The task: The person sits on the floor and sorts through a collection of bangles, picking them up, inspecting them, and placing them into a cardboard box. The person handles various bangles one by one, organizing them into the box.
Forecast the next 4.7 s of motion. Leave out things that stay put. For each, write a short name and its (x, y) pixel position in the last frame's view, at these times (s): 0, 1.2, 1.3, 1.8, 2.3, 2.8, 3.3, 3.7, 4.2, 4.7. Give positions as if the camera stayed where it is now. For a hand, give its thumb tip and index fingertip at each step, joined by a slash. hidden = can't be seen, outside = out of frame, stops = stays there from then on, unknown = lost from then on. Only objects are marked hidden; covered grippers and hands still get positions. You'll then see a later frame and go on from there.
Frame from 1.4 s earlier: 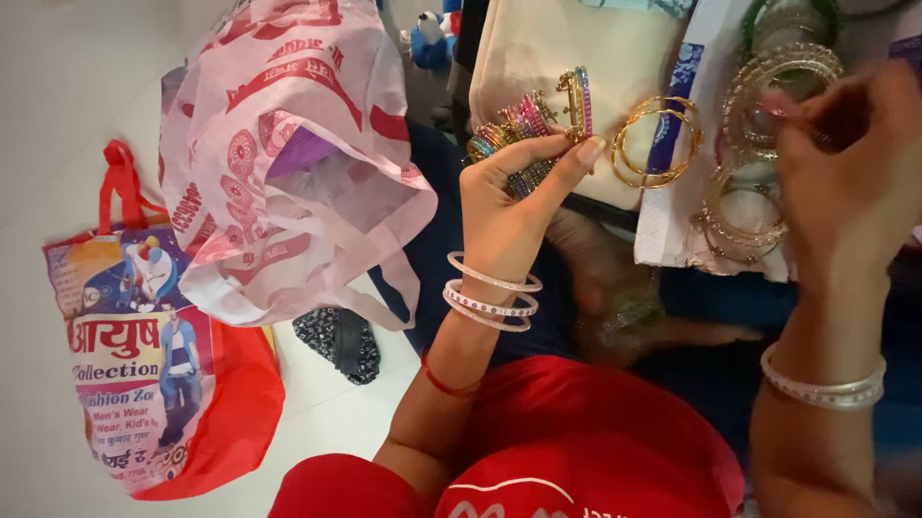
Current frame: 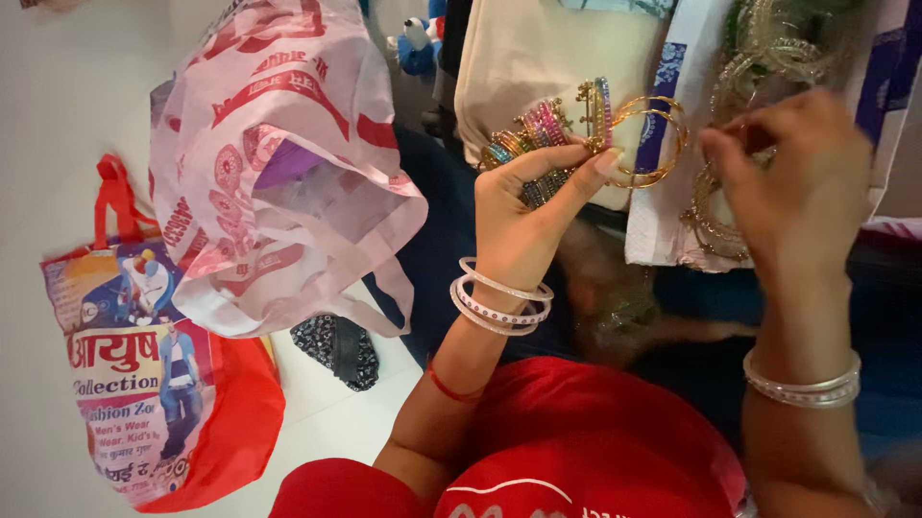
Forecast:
stack of multicolored bangles: (536, 148) (610, 183) (616, 186) (623, 190) (628, 193) (641, 208) (646, 200) (651, 201) (645, 199) (638, 200)
pink beaded bangles: hidden (722, 170) (714, 173) (704, 175) (748, 196) (803, 193) (777, 210) (736, 217) (738, 210) (827, 204)
left hand: (610, 166)/(598, 151) (690, 212)/(688, 210) (697, 215)/(694, 213) (702, 225)/(696, 224) (700, 216)/(702, 207) (578, 148)/(656, 124) (625, 157)/(661, 133) (710, 234)/(683, 158) (709, 230)/(673, 152) (695, 229)/(646, 142)
right hand: (713, 145)/(743, 147) (718, 230)/(737, 188) (702, 225)/(712, 197) (706, 226)/(723, 198) (730, 241)/(750, 204) (770, 240)/(792, 221) (747, 264)/(752, 245) (721, 269)/(725, 239) (731, 267)/(735, 239) (759, 241)/(810, 230)

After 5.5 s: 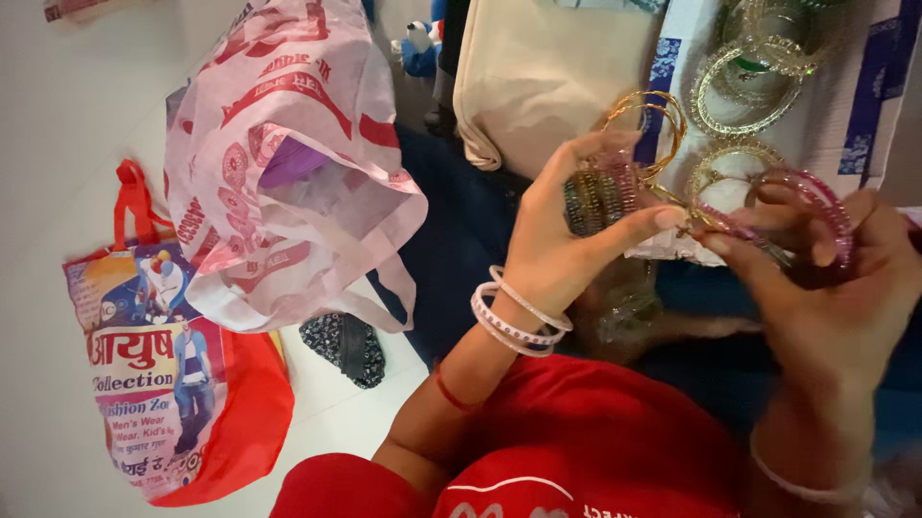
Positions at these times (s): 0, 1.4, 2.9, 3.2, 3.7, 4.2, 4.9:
stack of multicolored bangles: (601, 197) (677, 249) (662, 226) (669, 230) (660, 225) (648, 231) (605, 225)
pink beaded bangles: (814, 216) (811, 220) (867, 267) (828, 286) (838, 237) (831, 220) (660, 237)
left hand: (674, 220)/(622, 144) (722, 325)/(729, 203) (697, 248)/(690, 175) (692, 243)/(689, 184) (683, 242)/(684, 175) (687, 258)/(672, 174) (642, 248)/(619, 177)
right hand: (722, 240)/(798, 247) (763, 253)/(760, 218) (779, 253)/(840, 296) (740, 262)/(786, 292) (764, 277)/(827, 191) (769, 275)/(771, 254) (658, 273)/(671, 254)

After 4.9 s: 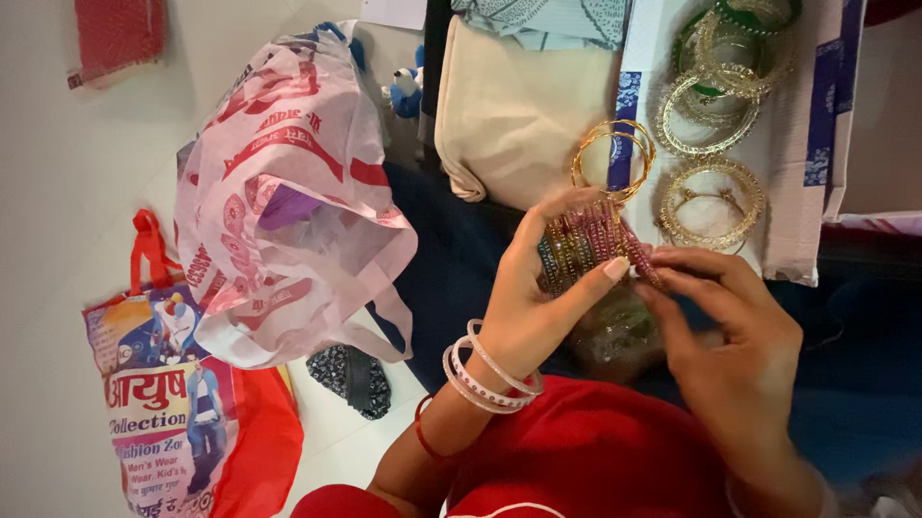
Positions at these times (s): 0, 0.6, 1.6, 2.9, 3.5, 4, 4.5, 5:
stack of multicolored bangles: (583, 245) (561, 239) (603, 247) (595, 237) (605, 240) (590, 235) (571, 238) (561, 232)
pink beaded bangles: (637, 253) (591, 224) (640, 237) (629, 225) (641, 226) (620, 217) (599, 217) (587, 205)
thin gold bangle with charms: (709, 216) (709, 216) (709, 216) (756, 227) (691, 212) hidden hidden hidden
stone-studded gold bangle: (736, 55) (736, 55) (736, 55) (736, 55) (736, 55) (736, 55) (727, 79) (732, 148)
stone-studded gold bangle: (712, 204) (712, 204) (712, 204) hidden (698, 199) (677, 213) stops
left hand: (619, 265)/(593, 199) (609, 255)/(568, 187) (583, 216)/(598, 188) (573, 211)/(590, 188) (578, 212)/(600, 185) (562, 210)/(581, 184) (551, 212)/(569, 192) (542, 208)/(561, 185)
right hand: (640, 288)/(650, 269) (703, 266)/(712, 247) (660, 272)/(672, 258) (804, 244)/(795, 225) (697, 254)/(710, 237) (690, 205)/(708, 172) (710, 141)/(731, 101) (751, 197)/(756, 174)

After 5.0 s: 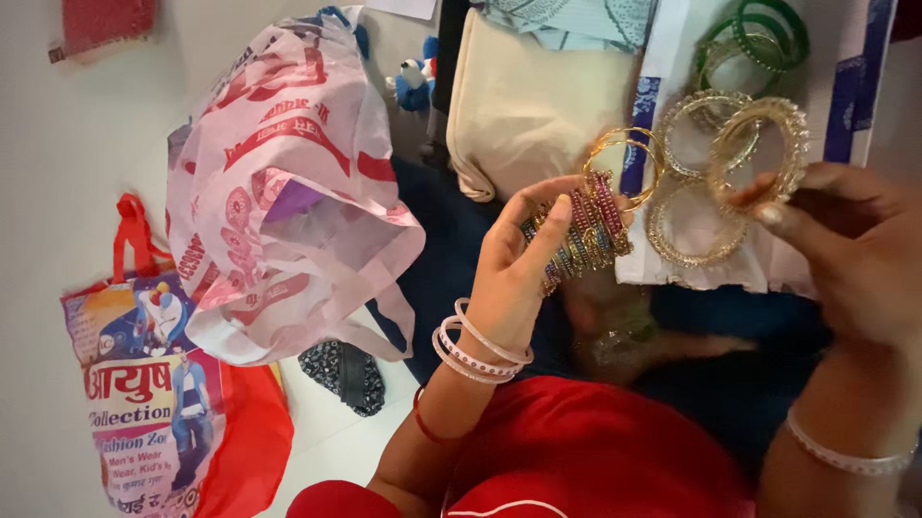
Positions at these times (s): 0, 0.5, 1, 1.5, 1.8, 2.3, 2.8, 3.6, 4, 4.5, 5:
stack of multicolored bangles: (581, 233) (616, 206) (581, 192) (587, 193) (587, 194) (602, 212) (614, 221) (594, 206) stops
stone-studded gold bangle: (758, 157) (701, 209) (636, 179) (641, 180) (653, 190) (700, 204) (705, 220) outside outside outside outside
stone-studded gold bangle: (710, 135) (710, 135) (710, 135) (740, 112) (734, 169) (727, 221) (729, 224) outside outside outside outside
left hand: (564, 209)/(582, 186) (680, 255)/(679, 217) (649, 226)/(644, 202) (658, 237)/(653, 212) (670, 253)/(656, 223) (679, 270)/(678, 239) (689, 287)/(685, 261) (681, 269)/(665, 232) (678, 265)/(668, 231) (674, 262)/(669, 231) (669, 263)/(661, 230)
right hand: (771, 207)/(779, 185) (701, 277)/(705, 235) (687, 169)/(697, 151) (714, 163)/(729, 127) (752, 222)/(760, 191) (716, 280)/(728, 251) (695, 279)/(701, 254) outside (918, 49)/outside (900, 40)/outside (897, 22)/outside

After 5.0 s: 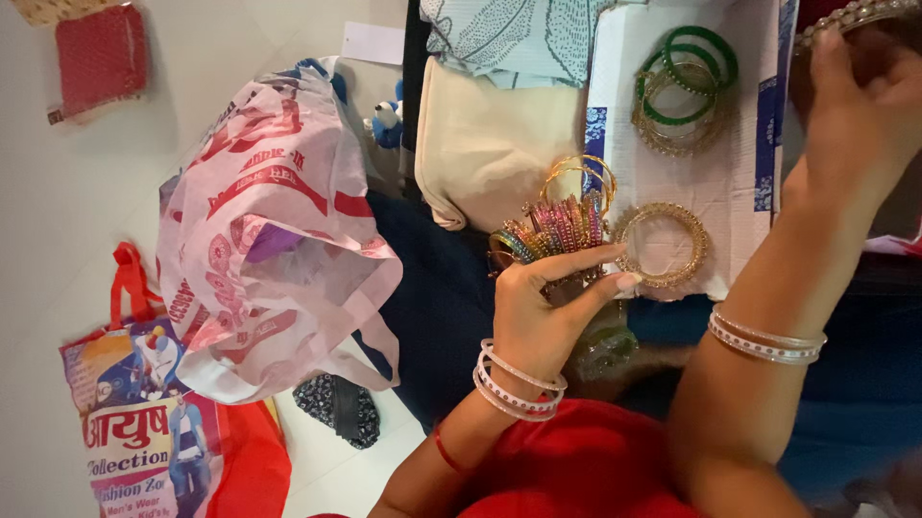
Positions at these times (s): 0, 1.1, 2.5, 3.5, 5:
stack of multicolored bangles: (555, 233) (566, 227) (528, 229) (535, 235) (617, 214)
stone-studded gold bangle: (856, 14) (848, 31) (848, 31) (848, 31) hidden
stone-studded gold bangle: (862, 23) (853, 45) (853, 45) (853, 45) hidden
stone-studded gold bangle: (661, 245) (661, 245) (661, 245) (658, 242) (718, 294)
stone-studded gold bangle: (678, 117) (678, 117) (678, 142) (663, 235) (703, 295)
left hand: (629, 281)/(621, 250) (632, 270)/(621, 238) (597, 262)/(588, 231) (603, 272)/(597, 239) (710, 361)/(695, 233)
right hand: (830, 39)/(861, 26) (673, 308)/(669, 269) (678, 190)/(676, 159) (633, 287)/(633, 263) (714, 342)/(721, 281)

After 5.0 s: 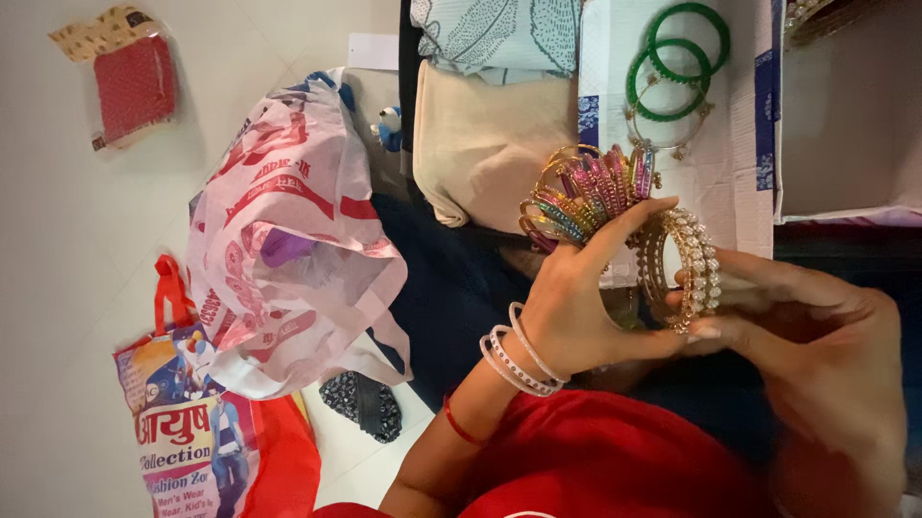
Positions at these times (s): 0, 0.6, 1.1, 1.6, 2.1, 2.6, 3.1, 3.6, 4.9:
stack of multicolored bangles: (588, 194) (557, 193) (553, 194) (547, 196) (527, 192) (513, 189) (504, 194) (546, 197) (554, 212)
stone-studded gold bangle: (696, 268) (644, 262) (642, 264) (638, 264) (614, 255) (596, 247) (593, 250) (648, 268) (861, 23)
stone-studded gold bangle: (677, 269) (626, 264) (622, 265) (616, 264) (594, 253) (569, 244) (559, 251) (625, 267) (873, 25)
left hand: (689, 335)/(661, 207) (654, 338)/(619, 206) (648, 341)/(614, 207) (646, 342)/(611, 206) (626, 323)/(585, 199) (611, 314)/(563, 193) (607, 316)/(559, 196) (648, 337)/(608, 208) (666, 335)/(614, 195)
right hand: (705, 320)/(711, 258) (758, 280)/(747, 236) (747, 290)/(748, 229) (747, 295)/(773, 198) (689, 258)/(720, 241) (649, 263)/(682, 235) (687, 252)/(679, 227) (675, 334)/(665, 297) (816, 35)/(825, 37)

